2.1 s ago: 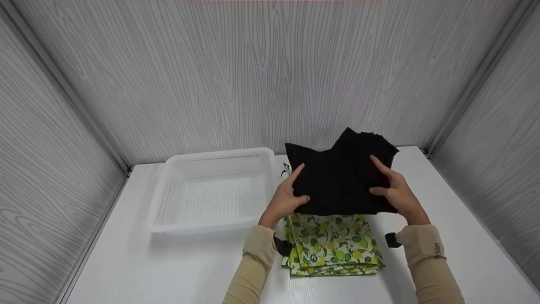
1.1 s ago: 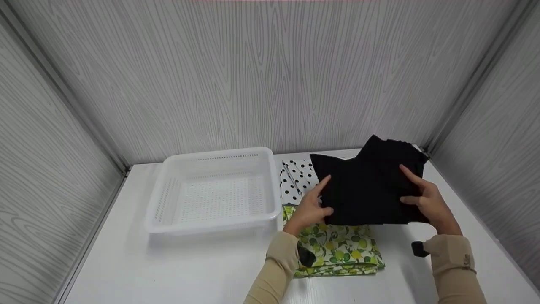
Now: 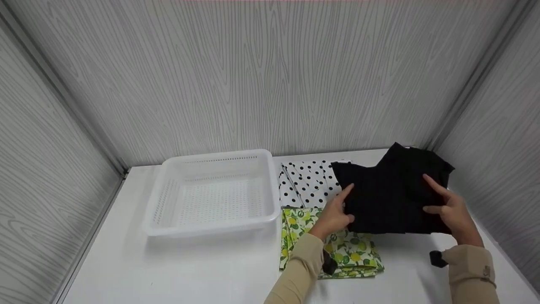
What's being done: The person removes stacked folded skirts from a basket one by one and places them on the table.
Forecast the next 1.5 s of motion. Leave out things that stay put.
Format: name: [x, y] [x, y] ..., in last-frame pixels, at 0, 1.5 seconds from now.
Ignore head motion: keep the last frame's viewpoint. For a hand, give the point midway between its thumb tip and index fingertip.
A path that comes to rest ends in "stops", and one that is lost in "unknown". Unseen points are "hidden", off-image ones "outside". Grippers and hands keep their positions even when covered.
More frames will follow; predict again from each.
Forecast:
folded black skirt: [393, 194] [414, 214]
left hand: [348, 196] [374, 218]
right hand: [421, 186] [443, 203]

